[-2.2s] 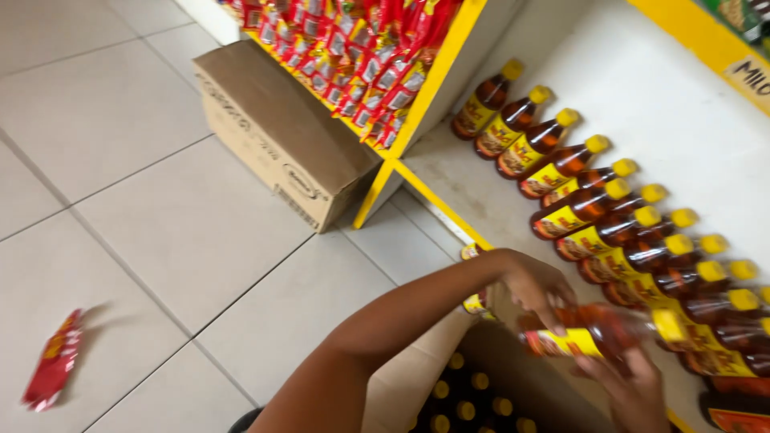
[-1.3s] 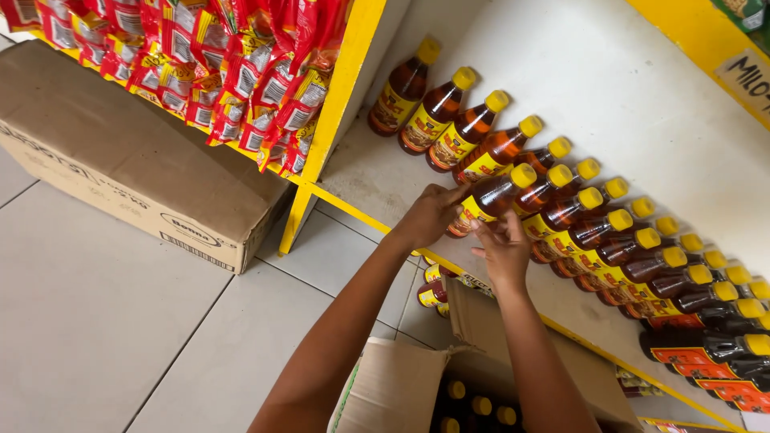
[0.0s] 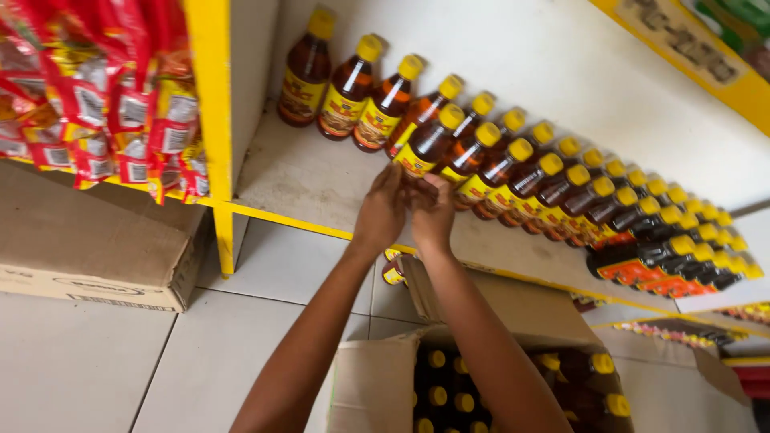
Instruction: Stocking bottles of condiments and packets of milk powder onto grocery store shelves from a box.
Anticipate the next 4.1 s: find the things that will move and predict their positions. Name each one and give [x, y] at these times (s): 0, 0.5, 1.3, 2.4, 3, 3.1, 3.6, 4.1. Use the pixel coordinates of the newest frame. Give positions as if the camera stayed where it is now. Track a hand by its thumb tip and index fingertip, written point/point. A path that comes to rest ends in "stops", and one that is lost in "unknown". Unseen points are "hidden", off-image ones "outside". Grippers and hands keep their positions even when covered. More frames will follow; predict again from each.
amber vinegar bottle with yellow cap: [427, 144] [421, 173] stops
amber vinegar bottle with yellow cap: hidden outside outside [531, 417] [414, 216] [405, 207] [382, 178] [385, 157]
left hand: [398, 191]/[396, 162] [488, 268]/[485, 239] outside outside/[489, 393] [394, 256]/[388, 201] [381, 244]/[376, 192] [364, 212]/[348, 166] [365, 203]/[350, 168]
right hand: [414, 192]/[424, 176] [539, 357]/[521, 322] outside [514, 430]/[488, 395] [412, 260]/[407, 236] [403, 248]/[401, 223] [384, 229]/[387, 197] [381, 220]/[388, 186]

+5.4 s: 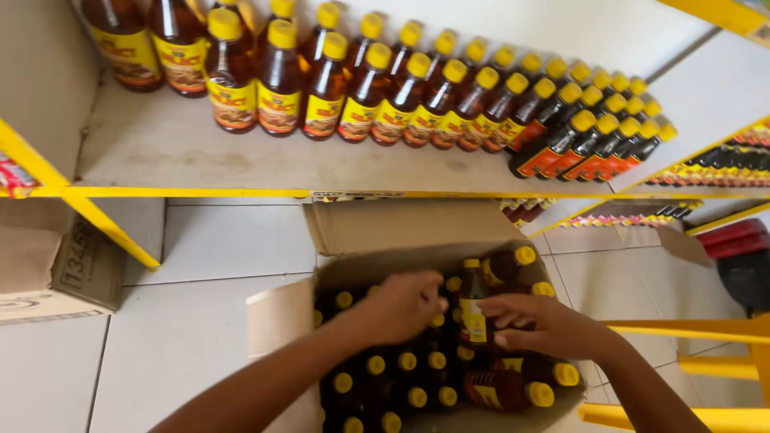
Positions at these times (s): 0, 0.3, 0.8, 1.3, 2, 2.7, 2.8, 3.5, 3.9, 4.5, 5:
amber vinegar bottle with yellow cap: [474, 310] [481, 314] [479, 318] [483, 300] [321, 136] [185, 107] [183, 100] [180, 79] [167, 58] [165, 60] [158, 83]
left hand: [442, 300]/[439, 280] [481, 340]/[468, 318] [473, 329]/[464, 303] [487, 317]/[460, 280] [316, 199]/[277, 139] [189, 161]/[126, 104] [189, 156]/[127, 104] [190, 137]/[149, 98] [171, 128]/[142, 95] [178, 130]/[147, 92] [352, 219]/[337, 193]
right hand: [495, 336]/[475, 308] [494, 347]/[494, 311] [484, 339]/[495, 303] [482, 316]/[495, 288] [346, 180]/[351, 134] [234, 148]/[229, 95] [236, 148]/[231, 93] [216, 150]/[222, 115] [212, 140]/[210, 102] [220, 143]/[217, 109] [474, 346]/[444, 289]

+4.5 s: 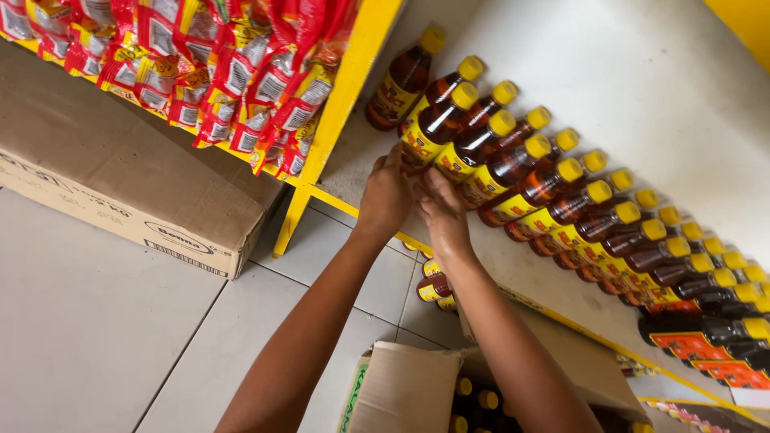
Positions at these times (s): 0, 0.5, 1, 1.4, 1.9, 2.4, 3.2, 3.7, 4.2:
amber vinegar bottle with yellow cap: [433, 129] [427, 151] stops
amber vinegar bottle with yellow cap: hidden outside outside outside outside [534, 356] [391, 149] [388, 133] [393, 112]
left hand: [404, 176]/[400, 141] [537, 322]/[526, 291] outside outside outside [501, 365]/[495, 314] [386, 181]/[374, 139] [376, 179]/[356, 147] [380, 176]/[365, 134]
right hand: [427, 199]/[432, 170] outside/[593, 430] outside outside outside [546, 363]/[547, 321] [395, 203]/[419, 158] [392, 190]/[403, 159] [387, 177]/[394, 149]

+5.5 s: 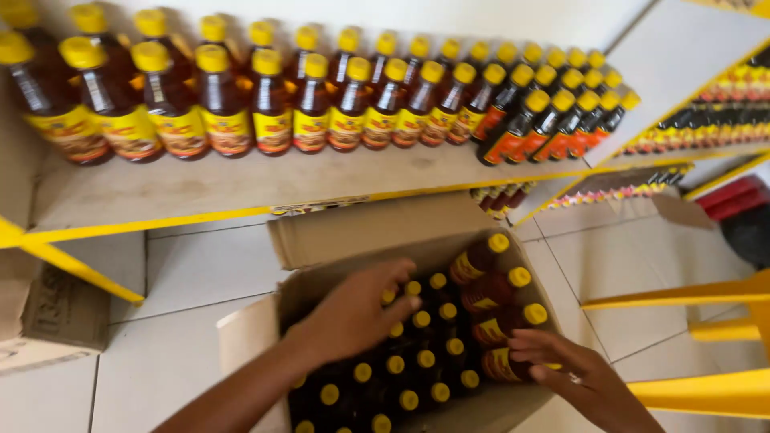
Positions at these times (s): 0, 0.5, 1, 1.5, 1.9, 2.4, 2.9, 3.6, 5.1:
amber vinegar bottle with yellow cap: [509, 364] [520, 383] [522, 391] [519, 349] [418, 272] [180, 195] [61, 148] [45, 135] [35, 158]
left hand: [413, 301]/[408, 265] [499, 410]/[490, 373] [523, 417]/[508, 379] [515, 385]/[490, 341] [414, 308]/[394, 275] [195, 239]/[166, 203] [90, 197]/[43, 170] [71, 187]/[49, 192] [170, 231]/[141, 210]
right hand: [531, 376]/[514, 339] [554, 403]/[558, 371] [530, 418]/[533, 380] [544, 365]/[546, 323] [426, 298]/[430, 238] [195, 214]/[195, 168] [91, 173]/[86, 125] [108, 187]/[111, 149] [260, 292]/[244, 248]

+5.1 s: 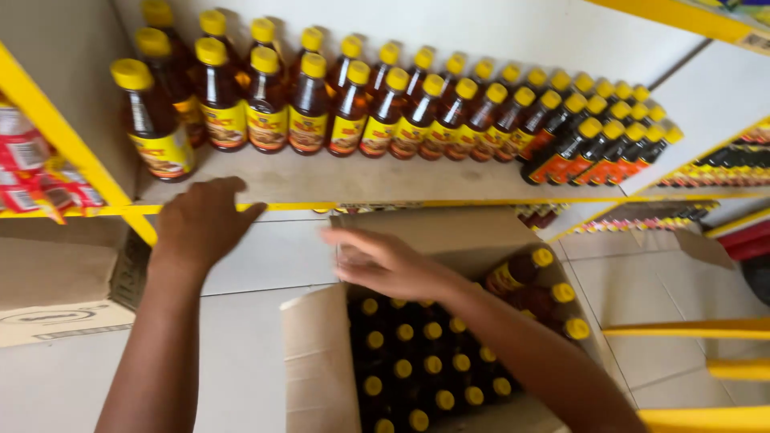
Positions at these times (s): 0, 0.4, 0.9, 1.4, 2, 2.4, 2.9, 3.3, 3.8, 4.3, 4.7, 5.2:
amber vinegar bottle with yellow cap: [556, 330] [556, 330] [552, 351] [556, 356] [411, 239] [276, 174] [229, 138] [228, 132] [221, 129] [214, 140] stops
amber vinegar bottle with yellow cap: [539, 301] [539, 301] [539, 301] [539, 301] [539, 301] [539, 301] [539, 301] [539, 301] [539, 301] [539, 301] [539, 301] [557, 324]
left hand: [265, 210]/[241, 190] [507, 360]/[492, 330] [544, 378]/[532, 339] [540, 379]/[529, 341] [405, 282]/[384, 248] [288, 207]/[252, 185] [247, 165]/[201, 143] [237, 174]/[211, 174] [230, 171]/[212, 171] [264, 188]/[243, 184] [464, 277]/[445, 259] [542, 352]/[527, 321]
right hand: [341, 268]/[326, 230] [584, 380]/[578, 368] [553, 377]/[579, 340] [556, 372]/[568, 348] [429, 255]/[437, 224] [299, 198]/[301, 160] [261, 187]/[262, 137] [247, 174]/[255, 140] [243, 167]/[251, 136] [307, 215]/[313, 178] [495, 358]/[491, 335] [553, 357]/[556, 331]

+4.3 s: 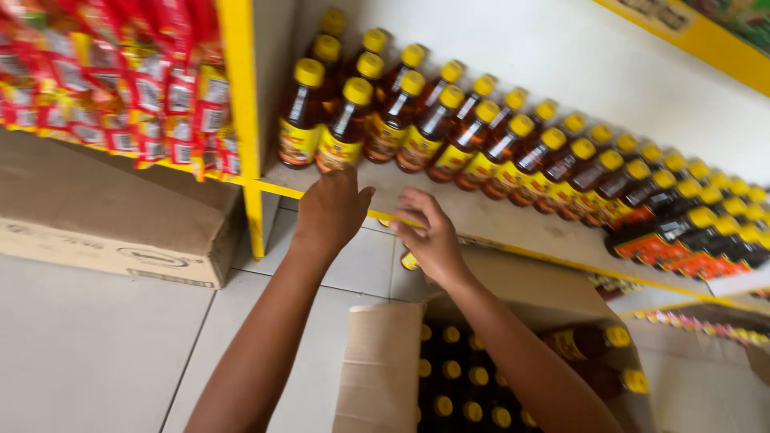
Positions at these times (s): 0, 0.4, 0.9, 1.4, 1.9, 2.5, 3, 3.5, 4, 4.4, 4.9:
amber vinegar bottle with yellow cap: [605, 381] [605, 381] [606, 407] [601, 400] [587, 291] [401, 169] [392, 155] [389, 148] [389, 143] [375, 158] [375, 158]
amber vinegar bottle with yellow cap: [582, 343] [582, 343] [582, 343] [582, 343] [582, 343] [582, 343] [582, 343] [582, 343] [582, 343] [582, 343] [580, 370]
left hand: [370, 192]/[351, 184] [536, 328]/[517, 304] [585, 431]/[572, 393] [594, 425]/[576, 384] [564, 301]/[556, 293] [393, 196]/[374, 175] [387, 182]/[358, 174] [380, 182]/[367, 171] [375, 180]/[369, 174] [434, 229]/[407, 202] [574, 400]/[556, 361]
right hand: [396, 226]/[409, 194] [539, 421]/[536, 396] outside/[601, 414] outside/[584, 412] [573, 341]/[564, 312] [404, 217]/[404, 190] [394, 207]/[410, 175] [390, 199]/[405, 168] [390, 198]/[400, 162] [474, 296]/[478, 263] [572, 407]/[579, 389]

